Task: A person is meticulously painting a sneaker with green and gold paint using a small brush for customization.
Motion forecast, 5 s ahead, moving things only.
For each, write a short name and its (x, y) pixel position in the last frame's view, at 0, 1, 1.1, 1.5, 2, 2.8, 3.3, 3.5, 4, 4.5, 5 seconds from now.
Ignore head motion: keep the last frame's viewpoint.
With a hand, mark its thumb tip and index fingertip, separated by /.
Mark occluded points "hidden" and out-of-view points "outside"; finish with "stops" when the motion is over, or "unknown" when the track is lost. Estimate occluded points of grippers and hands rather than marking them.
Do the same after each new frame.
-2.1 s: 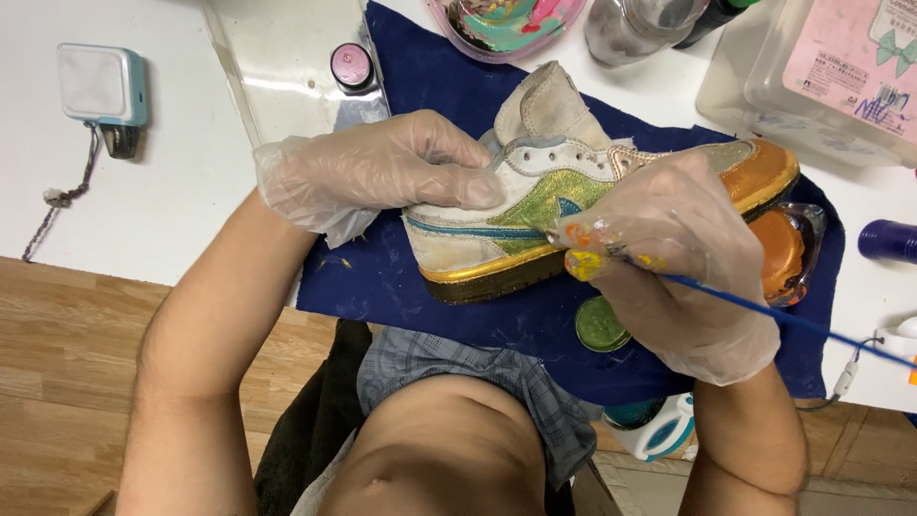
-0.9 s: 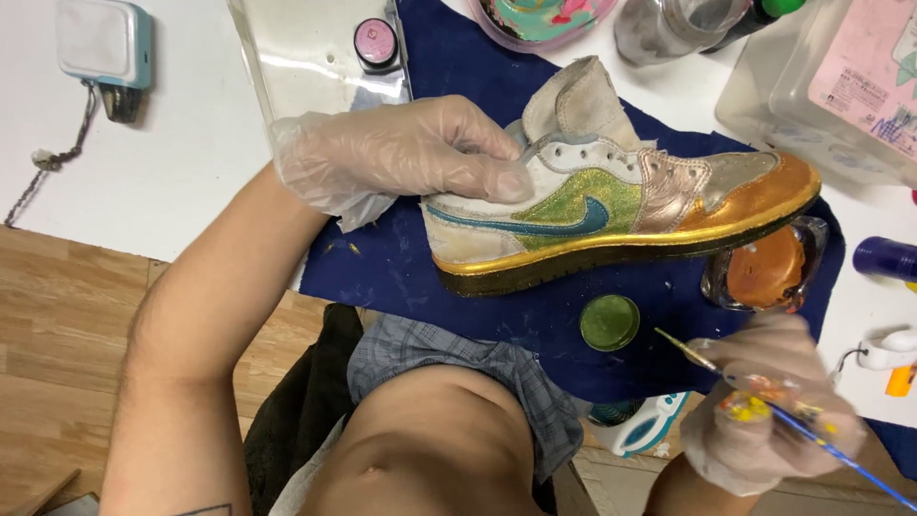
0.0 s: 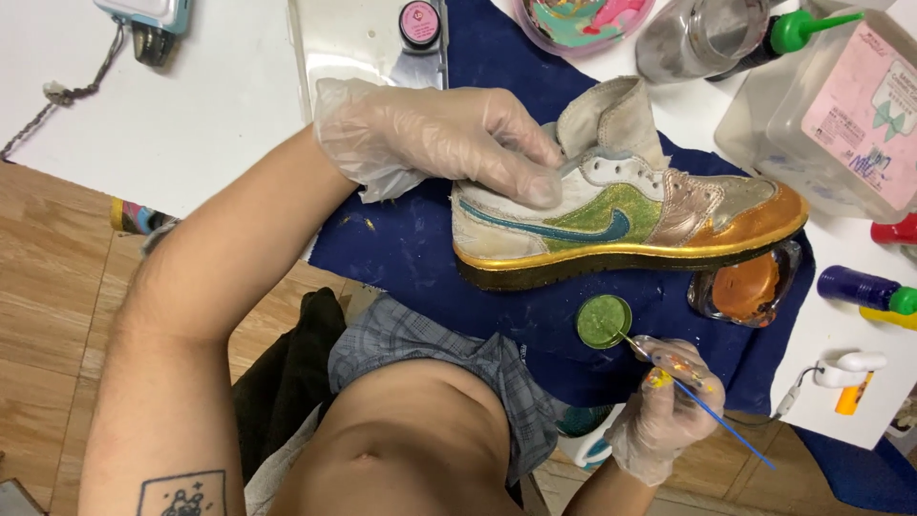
green and gold painted sneaker: (628, 218) (616, 226) (616, 220) (616, 201) (617, 195) (611, 253) (488, 204) (472, 203) (469, 194) (491, 201) (490, 214)
small blue paintbrush: (693, 398) (700, 386) (697, 385) (698, 382) (692, 368) (687, 364) (704, 392) (702, 391) (698, 419) (685, 399) (683, 397)
left hand: (544, 200)/(557, 202) (566, 175)/(542, 196) (571, 169)/(522, 201) (597, 161)/(563, 206) (578, 197)/(584, 245) (493, 278)/(509, 301) (432, 291)/(457, 280) (422, 294)/(448, 266) (432, 285)/(458, 245) (440, 293)/(474, 277) (444, 302)/(479, 268)
right hand: (652, 372)/(665, 365) (652, 359)/(668, 357) (653, 359)/(669, 356) (655, 359)/(670, 356) (657, 347)/(670, 343) (657, 342)/(666, 343) (677, 367)/(667, 359) (680, 365)/(659, 353) (658, 366)/(647, 354) (644, 345)/(637, 332) (641, 340)/(638, 336)

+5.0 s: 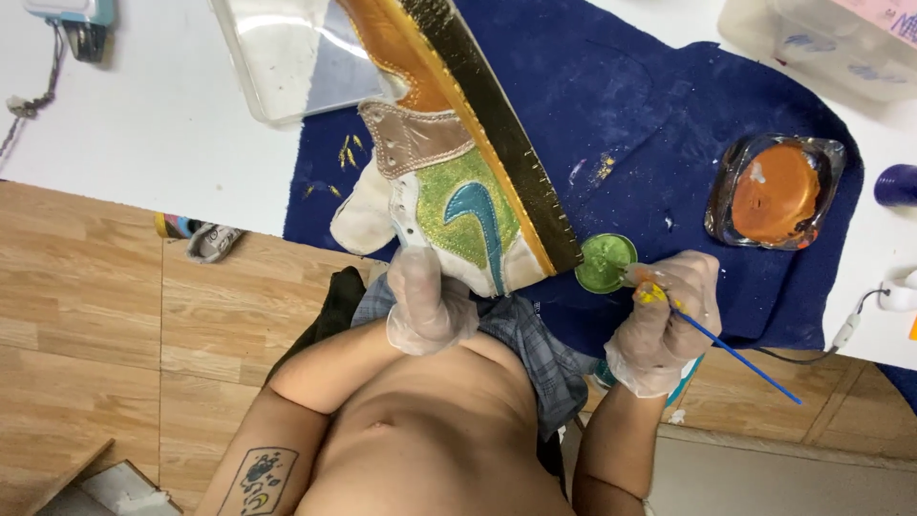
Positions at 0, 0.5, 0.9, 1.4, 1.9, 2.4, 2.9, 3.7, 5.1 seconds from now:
green and gold painted sneaker: (456, 151) (479, 139) (502, 151) (522, 130) (518, 132) (526, 130) (529, 135) (527, 143) (525, 150)
small blue paintbrush: (704, 331) (800, 375) (657, 434) (652, 457) (659, 457) (678, 460) (680, 449) (666, 444) (706, 465)
left hand: (419, 255)/(454, 214) (434, 258)/(466, 216) (448, 279)/(491, 285) (450, 281)/(501, 298) (450, 271)/(507, 250) (454, 263)/(505, 250) (457, 266)/(508, 262) (451, 274)/(494, 266) (445, 283)/(488, 242)
right hand: (649, 272)/(647, 269) (738, 360)/(741, 338) (590, 414)/(630, 380) (589, 383)/(636, 397) (586, 390)/(621, 384) (595, 388)/(608, 381) (588, 384)/(608, 379) (567, 369)/(584, 379) (605, 376)/(629, 388)

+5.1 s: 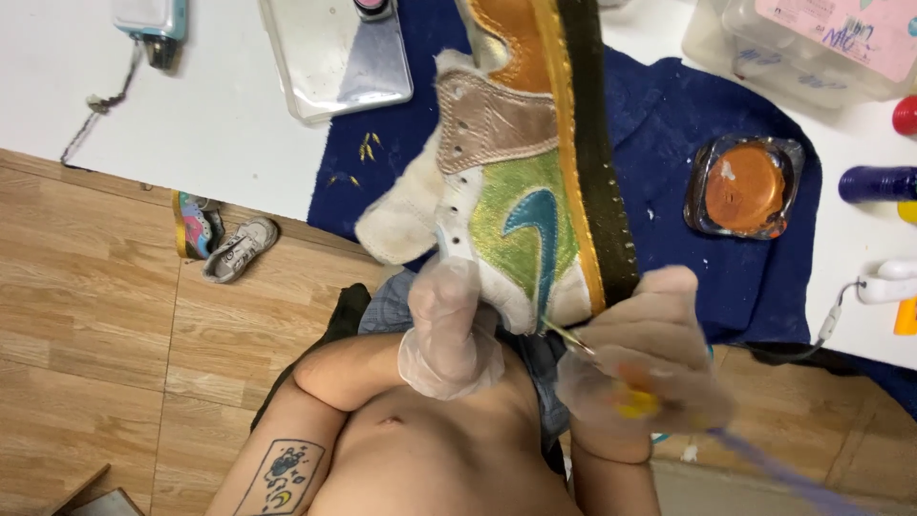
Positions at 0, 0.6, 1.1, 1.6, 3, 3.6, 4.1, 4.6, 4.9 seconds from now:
green and gold painted sneaker: (527, 158) (482, 150) (493, 165) (498, 168) (512, 174) (522, 181) (529, 183) (526, 178) (524, 177)
small blue paintbrush: (695, 423) (689, 320) (692, 312) (705, 328) (724, 318) (691, 438) (677, 426) stops
left hand: (457, 276)/(495, 240) (426, 269)/(454, 248) (442, 285)/(461, 244) (445, 284)/(475, 247) (457, 288)/(483, 248) (468, 293)/(513, 279) (475, 292)/(511, 301) (473, 288)/(506, 266) (470, 288)/(505, 269)
right hand: (603, 348)/(625, 362) (638, 261)/(642, 277) (636, 255)/(637, 275) (635, 277)/(632, 281) (648, 272)/(636, 279) (618, 395)/(648, 381) (608, 386)/(627, 361) (601, 375)/(625, 359) (600, 377)/(606, 357)

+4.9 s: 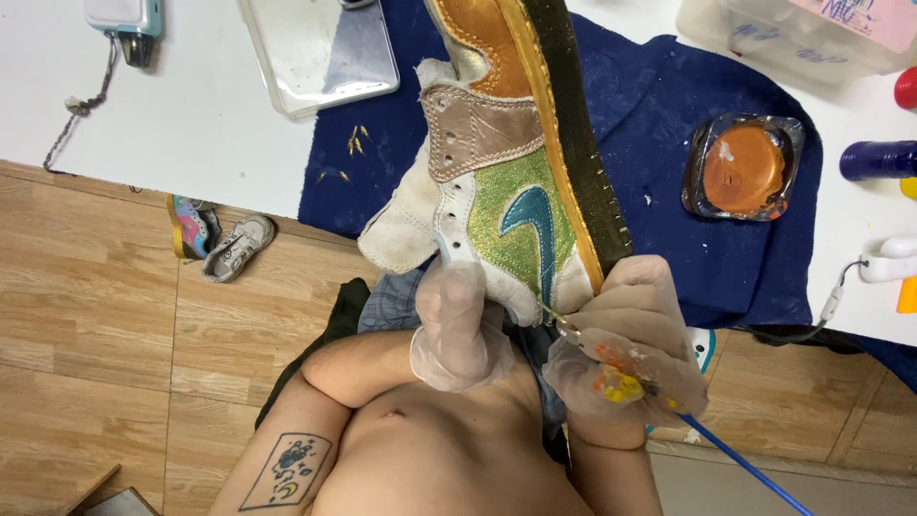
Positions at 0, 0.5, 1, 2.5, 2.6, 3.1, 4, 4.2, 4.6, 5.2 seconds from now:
small blue paintbrush: (676, 410) (652, 406) (670, 409) (645, 404) (650, 406) (641, 407) (635, 409) (638, 404) (643, 402) (664, 408)
left hand: (463, 279)/(498, 258) (455, 278)/(496, 263) (453, 279)/(487, 240) (463, 281)/(502, 261) (465, 282)/(504, 273) (466, 283)/(515, 294) (470, 280)/(509, 287) (475, 284)/(521, 305) (475, 282)/(513, 288) (467, 278)/(514, 301)
right hand: (597, 367)/(604, 346) (566, 337)/(582, 341) (588, 352)/(594, 345) (558, 312)/(589, 331) (575, 353)/(592, 335) (572, 317)/(581, 330) (570, 346)/(599, 343) (571, 343)/(600, 342) (569, 309)/(581, 334) (584, 342)/(590, 340)

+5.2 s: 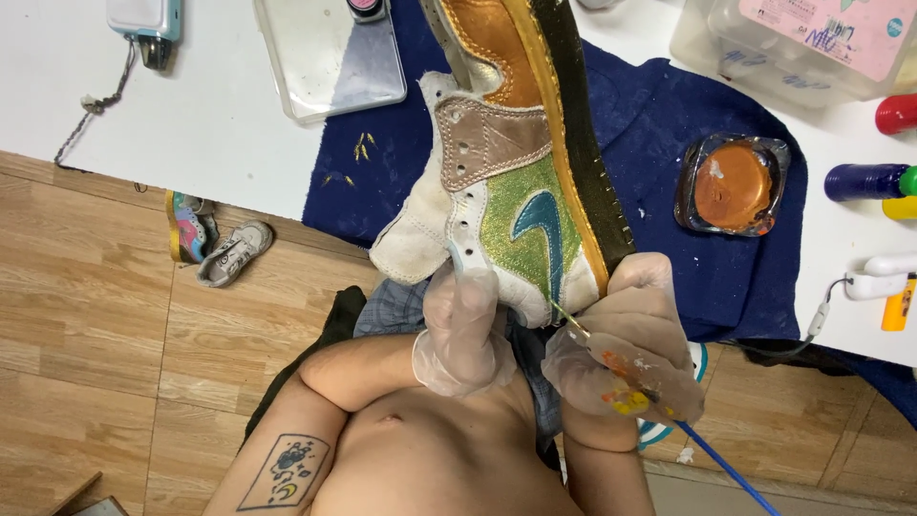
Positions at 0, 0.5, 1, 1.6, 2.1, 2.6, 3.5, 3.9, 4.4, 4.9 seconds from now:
green and gold painted sneaker: (523, 163) (524, 161) (523, 159) (524, 160) (509, 132) (509, 102) (474, 100) (463, 100) (498, 98) (514, 120)
small blue paintbrush: (668, 413) (663, 412) (681, 416) (667, 411) (797, 388) (703, 295) (689, 290) (683, 285) (688, 275) (651, 420)
left hand: (476, 282)/(521, 306) (476, 282)/(514, 271) (476, 280)/(510, 258) (475, 281)/(511, 277) (416, 237)/(464, 217) (398, 169)/(459, 166) (393, 175)/(427, 119) (398, 198)/(412, 131) (425, 207)/(449, 162) (446, 231)/(473, 192)
right hand: (591, 347)/(595, 346) (587, 343)/(597, 348) (605, 361)/(615, 354) (603, 369)/(591, 352) (769, 389)/(723, 359) (648, 259)/(640, 254) (627, 240)/(637, 254) (620, 240)/(628, 253) (628, 234)/(626, 256) (612, 398)/(623, 374)

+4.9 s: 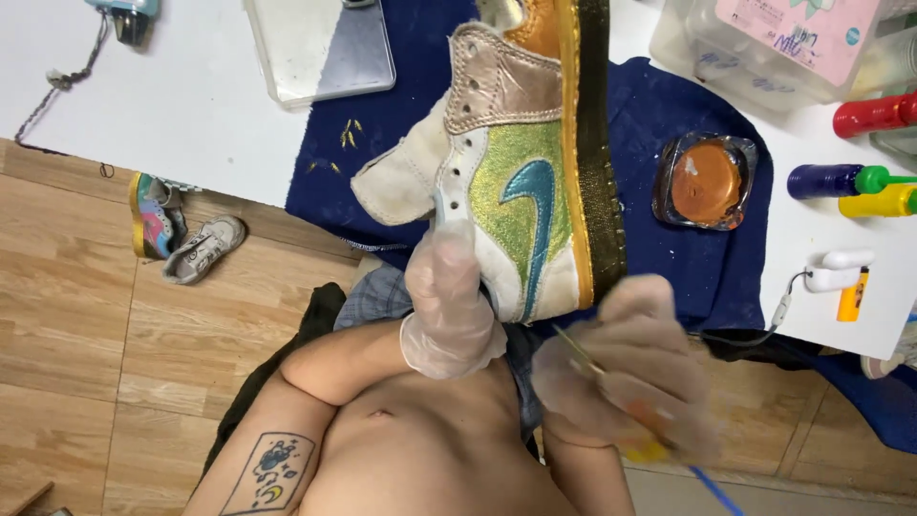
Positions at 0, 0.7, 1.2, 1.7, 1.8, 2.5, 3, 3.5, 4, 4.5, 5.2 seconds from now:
small blue paintbrush: (666, 437) (615, 410) (613, 412) (614, 411) (617, 413) (613, 411) (595, 405) (592, 408) (595, 410) (591, 408) (604, 415)
left hand: (456, 236)/(483, 199) (465, 241)/(497, 217) (467, 241)/(497, 237) (468, 241)/(498, 249) (468, 241)/(500, 241) (470, 241)/(494, 272) (470, 242)/(496, 276) (472, 243)/(500, 269) (471, 247)/(500, 261) (474, 250)/(500, 291) (474, 249)/(501, 284)
right hand: (631, 413)/(636, 390) (555, 340)/(599, 358) (557, 342)/(584, 351) (559, 362)/(583, 353) (569, 372)/(593, 356) (558, 356)/(573, 349) (551, 368)/(569, 348) (542, 346)/(565, 358) (547, 354)/(568, 364) (547, 380)/(567, 360) (553, 365)/(564, 357)

